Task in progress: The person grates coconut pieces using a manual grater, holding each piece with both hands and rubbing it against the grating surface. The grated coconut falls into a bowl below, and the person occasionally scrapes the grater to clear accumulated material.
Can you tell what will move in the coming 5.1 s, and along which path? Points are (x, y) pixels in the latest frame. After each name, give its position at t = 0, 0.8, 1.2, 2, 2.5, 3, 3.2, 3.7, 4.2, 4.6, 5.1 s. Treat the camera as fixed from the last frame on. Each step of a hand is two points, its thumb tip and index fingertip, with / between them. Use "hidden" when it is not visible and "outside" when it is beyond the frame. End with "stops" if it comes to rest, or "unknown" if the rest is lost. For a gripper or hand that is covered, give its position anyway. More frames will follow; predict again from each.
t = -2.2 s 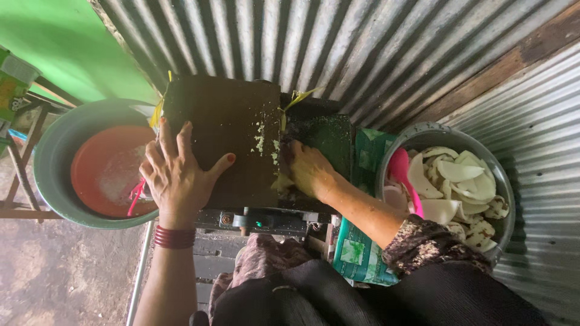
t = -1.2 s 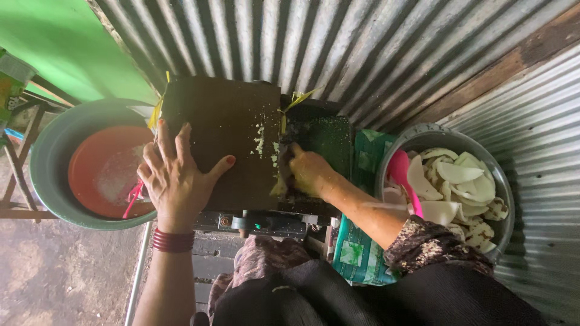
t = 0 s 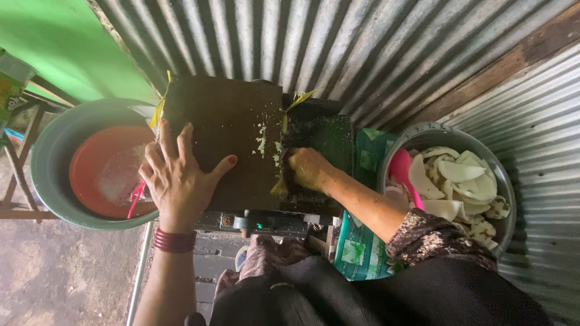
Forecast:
white coconut piece: (422, 179) (422, 179) (421, 174) (303, 142) (289, 143) hidden hidden hidden hidden hidden hidden
right hand: (287, 175)/(290, 170) (307, 161)/(305, 151) (413, 181)/(418, 156) (313, 156)/(309, 121) (308, 150)/(308, 142) (288, 160)/(290, 147) (303, 160)/(292, 144) (303, 159)/(303, 153) (296, 162)/(297, 154) (308, 161)/(307, 156) (307, 169)/(307, 159)

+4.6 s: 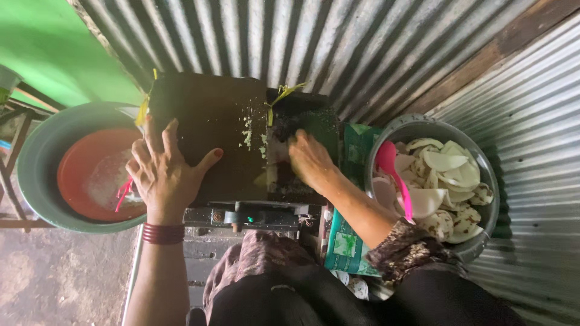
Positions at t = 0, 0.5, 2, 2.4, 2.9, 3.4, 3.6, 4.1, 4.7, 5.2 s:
light pink plastic spoon: hidden hidden hidden hidden hidden hidden (112, 150) (123, 180) (108, 189) (145, 208)
clear plastic sheet: hidden hidden (136, 142) (136, 142) (136, 142) (136, 142) (136, 142) (136, 142) (131, 148) (45, 130)
left hand: (220, 154)/(170, 121) (220, 153)/(169, 121) (210, 146)/(191, 121) (134, 187)/(122, 174) (121, 194)/(123, 196) (109, 183)/(113, 180) (93, 172)/(98, 167) (83, 192)/(101, 182) (130, 154)/(147, 138) (87, 128)/(88, 129)
right hand: (297, 156)/(295, 151) (295, 164)/(295, 154) (263, 137)/(262, 124) (230, 136)/(235, 122) (228, 178)/(240, 162) (275, 219)/(286, 223) (198, 209)/(212, 212) (108, 184)/(107, 183) (106, 188)/(115, 182) (122, 212)/(136, 205)

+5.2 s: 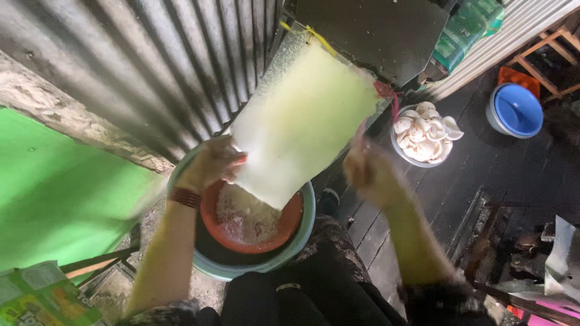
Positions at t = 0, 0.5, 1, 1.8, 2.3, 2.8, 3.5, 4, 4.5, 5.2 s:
light pink plastic spoon: (360, 138) (323, 165) (295, 186) (303, 195) (354, 112) (304, 167) (295, 152) (271, 193) hidden hidden
left hand: (242, 155)/(242, 156) (240, 158)/(240, 161) (255, 156)/(255, 158) (249, 154)/(246, 156) (235, 156)/(236, 160) (238, 157)/(237, 148) (235, 161)/(238, 149) (229, 157)/(228, 168) (224, 161)/(222, 167) (229, 159)/(228, 161)
right hand: (351, 159)/(343, 153) (315, 177)/(309, 176) (303, 197)/(299, 200) (309, 202)/(302, 194) (367, 159)/(354, 156) (318, 204)/(314, 182) (313, 188)/(313, 191) (284, 214)/(283, 210) (275, 186)/(276, 185) (272, 185)/(274, 187)

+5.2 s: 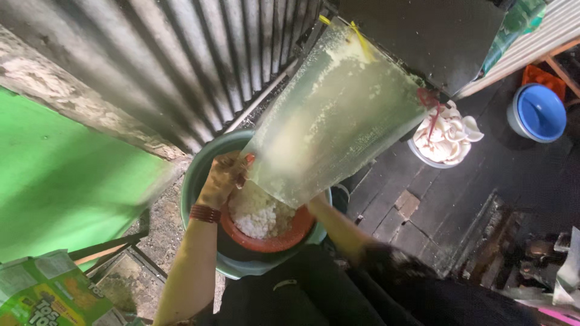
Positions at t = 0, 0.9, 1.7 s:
clear plastic sheet: (333, 110) (339, 109) (359, 90)
left hand: (253, 158)/(251, 160) (251, 157)/(253, 158) (231, 221)/(225, 218)
right hand: (291, 184)/(292, 185) (288, 171)/(290, 175) (301, 215)/(297, 214)

